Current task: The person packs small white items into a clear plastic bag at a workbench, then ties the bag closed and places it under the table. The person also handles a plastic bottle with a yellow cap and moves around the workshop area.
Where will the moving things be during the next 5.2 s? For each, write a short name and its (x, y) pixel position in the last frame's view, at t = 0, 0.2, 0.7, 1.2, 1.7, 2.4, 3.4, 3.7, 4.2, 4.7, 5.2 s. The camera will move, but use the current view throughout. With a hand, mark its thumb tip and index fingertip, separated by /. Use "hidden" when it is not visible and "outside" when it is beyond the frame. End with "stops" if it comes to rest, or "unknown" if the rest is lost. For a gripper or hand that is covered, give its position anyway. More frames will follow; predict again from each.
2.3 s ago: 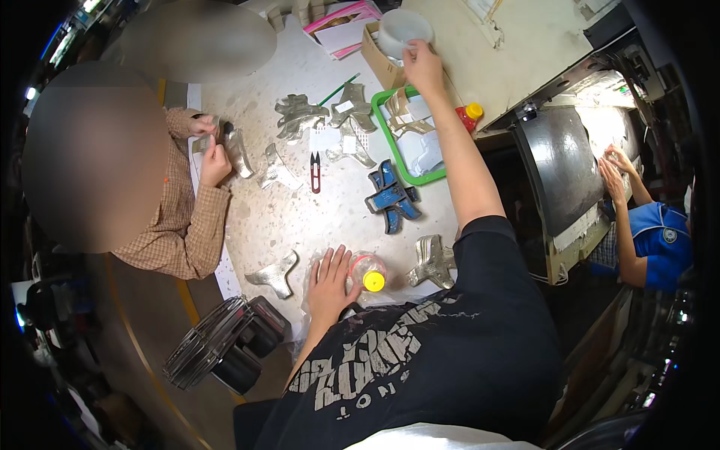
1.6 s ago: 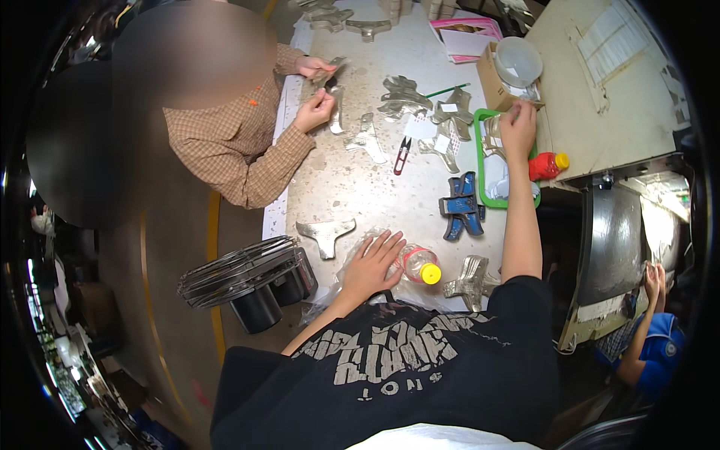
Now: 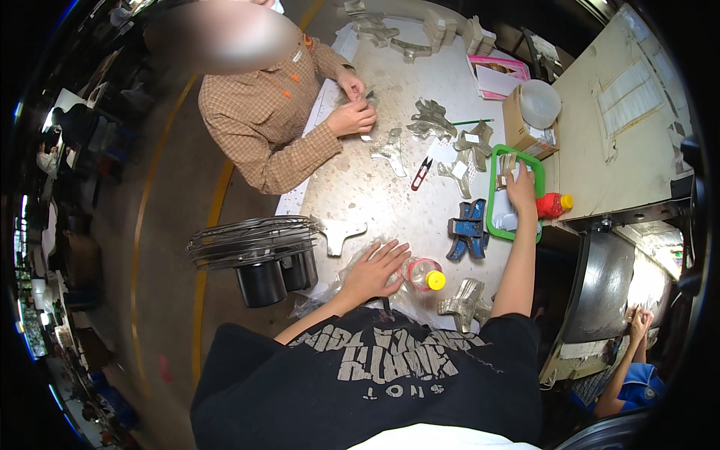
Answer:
clear plastic bottle with yellow cap and red label: (424, 274) (424, 274) (412, 282) (421, 278) (422, 375) outside outside outside outside outside outside
clear plastic bag: (369, 283) (369, 283) (369, 283) (369, 283) (392, 309) (392, 446) outside outside outside outside outside
left hand: (400, 277)/(407, 252) (401, 276)/(407, 251) (397, 277)/(402, 255) (400, 276)/(401, 259) (385, 282)/(384, 277) (349, 429)/(352, 425) outside outside outside outside outside
right hand: (510, 172)/(519, 160) (500, 194)/(503, 177) (403, 278)/(408, 270) (439, 275)/(420, 271) (440, 386)/(422, 370) outside outside outside outside outside outside

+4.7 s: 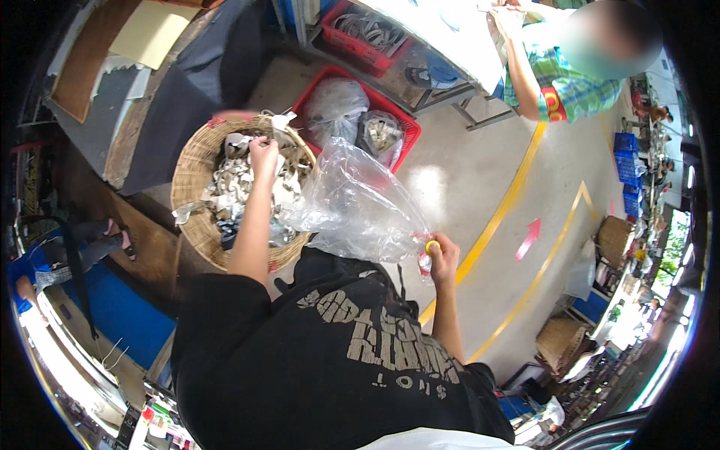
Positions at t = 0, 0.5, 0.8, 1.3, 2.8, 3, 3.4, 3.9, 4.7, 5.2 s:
clear plastic bottle with yellow cap and red label: (426, 260) (414, 220) (416, 201) (457, 171) (507, 51) (479, 46) (439, 58) (470, 58) (488, 46) (488, 46)
clear plastic bag: (358, 207) (369, 177) (365, 161) (397, 122) (410, 127) (410, 127) (406, 87) (376, 126) (380, 158) (372, 194)
long metallic leather offcut strip: (276, 126) (284, 129) (286, 135) (248, 153) hidden hidden hidden hidden hidden hidden
left hand: (274, 140)/(265, 140) (282, 128)/(267, 130) (277, 141)/(279, 144) (218, 153)/(220, 155) (360, 147)/(339, 133) (361, 148)/(341, 136) (366, 80)/(355, 73) (319, 137)/(313, 127) (342, 168)/(333, 161) (308, 216)/(301, 200)
right hand: (430, 241)/(425, 242) (421, 221)/(419, 232) (419, 199)/(418, 208) (445, 152)/(438, 158) (507, 40)/(498, 40) (483, 46)/(480, 41) (438, 73)/(437, 47) (451, 63)/(462, 47) (403, 184)/(372, 124) (353, 214)/(324, 191)

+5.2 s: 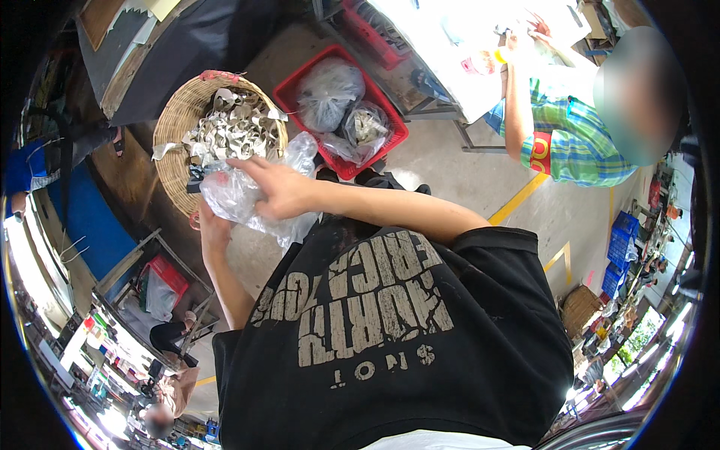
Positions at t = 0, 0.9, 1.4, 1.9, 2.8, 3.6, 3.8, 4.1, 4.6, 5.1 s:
clear plastic bag: (259, 193) (245, 204) (282, 162) (310, 145) (246, 203) (312, 185) (304, 175) (296, 156) (315, 152) (324, 153)
long metallic leather offcut strip: hidden (229, 169) (210, 173) (143, 208) (72, 253) (136, 257) (161, 197) (236, 174) (241, 165) (218, 192)
left hand: (223, 193)/(223, 177) (212, 160)/(212, 171) (176, 143)/(185, 159) (114, 200)/(98, 173) unknown
right hand: (259, 203)/(243, 174) (243, 214)/(254, 200) (283, 155)/(293, 144) (295, 132)/(310, 110) (222, 215)/(211, 208) (287, 194)/(312, 195) (257, 188)/(276, 186) (239, 192)/(258, 192) (258, 194)/(271, 193) (279, 203)/(284, 196)

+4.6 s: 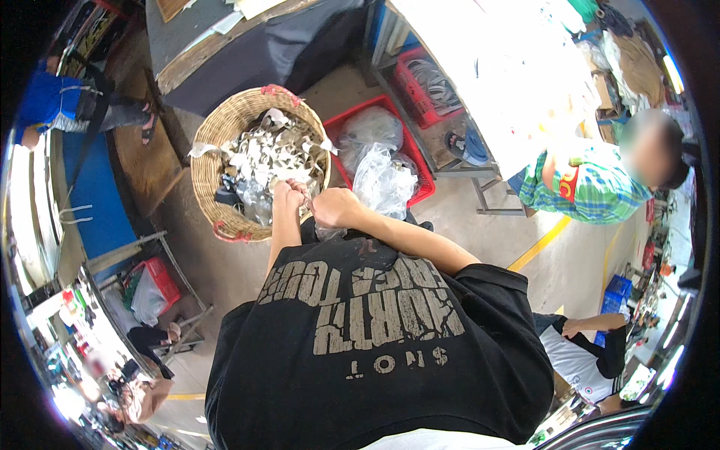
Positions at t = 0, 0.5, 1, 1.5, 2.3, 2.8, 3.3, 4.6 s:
clear plastic bottle with yellow cap and red label: (530, 127) (530, 127) (530, 127) (530, 127) (533, 140) (511, 141) (417, 266) (186, 378)
clear plastic bag: (379, 186) (389, 188) (361, 182) (368, 177) (423, 185) (449, 224) (432, 289) (177, 393)
long metallic leather offcut strip: (295, 183) (252, 206) hidden hidden hidden hidden hidden hidden
small beige leather scrap: hidden hidden (360, 136) (417, 128) (540, 131) (525, 123) (457, 251) (155, 349)
left hand: (287, 180)/(286, 183) (242, 176)/(247, 176) (308, 146)/(327, 142) (310, 146)/(314, 134) (375, 161)/(378, 151) (407, 218)/(406, 207) (422, 286)/(389, 263) (205, 393)/(182, 397)
right hand: (316, 213)/(327, 215) (339, 225)/(342, 220) (358, 137)/(355, 144) (429, 118)/(420, 119) (535, 128)/(536, 127) (523, 130)/(529, 126) (457, 258)/(463, 245) (159, 344)/(162, 344)

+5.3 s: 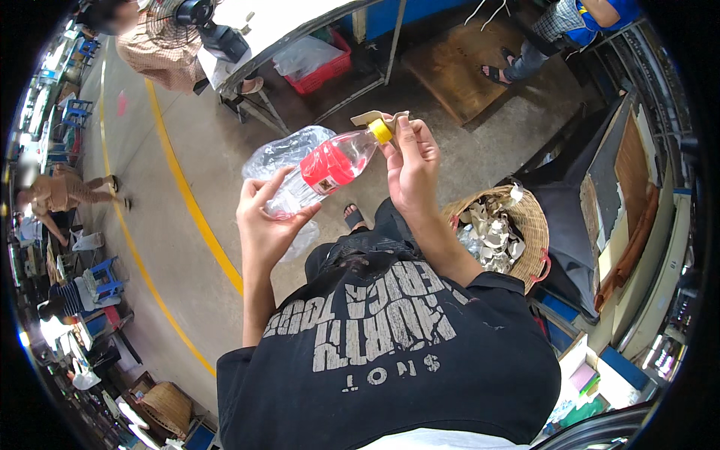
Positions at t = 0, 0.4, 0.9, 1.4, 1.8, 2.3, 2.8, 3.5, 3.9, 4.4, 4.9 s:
clear plastic bottle with yellow cap and red label: (326, 168) (327, 82) (318, 29) (283, 18) (289, 35) (289, 10) outside outside outside stops
clear plastic bag: (283, 163) (311, 153) (286, 31) (253, 35) (243, 69) (256, 45) (257, 41) (270, 41) (263, 12) outside outside
small beige leather scrap: (377, 117) (368, 40) (354, 14) outside outside outside outside hidden hidden outside outside
left hand: (316, 208)/(289, 167) (323, 128)/(298, 99) (305, 64)/(285, 39) (276, 49)/(257, 35) (291, 53)/(274, 45) (300, 17)/(282, 21) (305, 12)/(280, 7) (273, 28)/(261, 27) (272, 3)/outside outside outside
right hand: (407, 123)/(397, 131) (399, 40)/(387, 42) (371, 17)/(364, 23) outside/(327, 6) outside outside outside outside outside outside outside

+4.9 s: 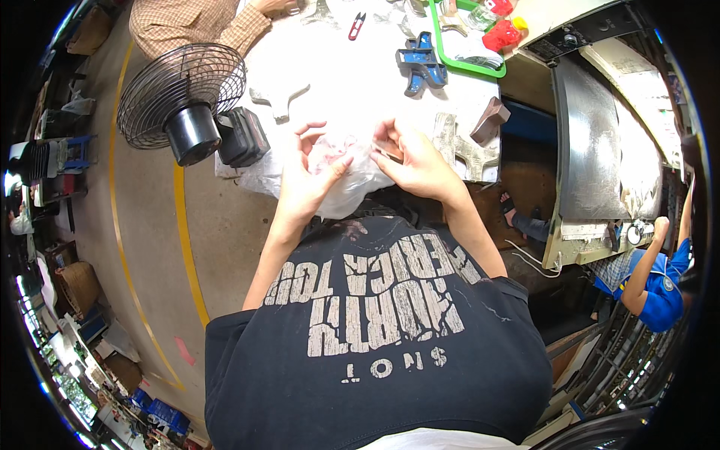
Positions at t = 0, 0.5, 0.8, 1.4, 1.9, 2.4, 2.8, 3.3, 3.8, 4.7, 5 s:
clear plastic bag: (341, 174) (346, 190) (340, 184) (341, 179) (327, 184) stops
small beige leather scrap: (388, 151) (406, 149) (386, 153) (388, 135) (363, 137) (348, 147) (344, 148) (344, 143) (352, 142) (350, 141) (333, 138)
left hand: (350, 159)/(324, 124) (330, 175)/(329, 170) (301, 161)/(318, 148) (345, 176)/(338, 139) (349, 176)/(339, 138) (342, 180)/(334, 136) (342, 181)/(335, 136) (343, 180)/(335, 133) (343, 181)/(334, 133) (343, 180)/(328, 126) (342, 179)/(324, 125)
right hand: (376, 156)/(379, 136) (385, 166)/(372, 142) (366, 163)/(362, 160) (381, 142)/(383, 128) (363, 133)/(360, 136) (355, 162)/(356, 158) (359, 158)/(354, 151) (354, 160)/(351, 154) (360, 151)/(356, 149) (360, 153)/(355, 146) (345, 152)/(341, 142)

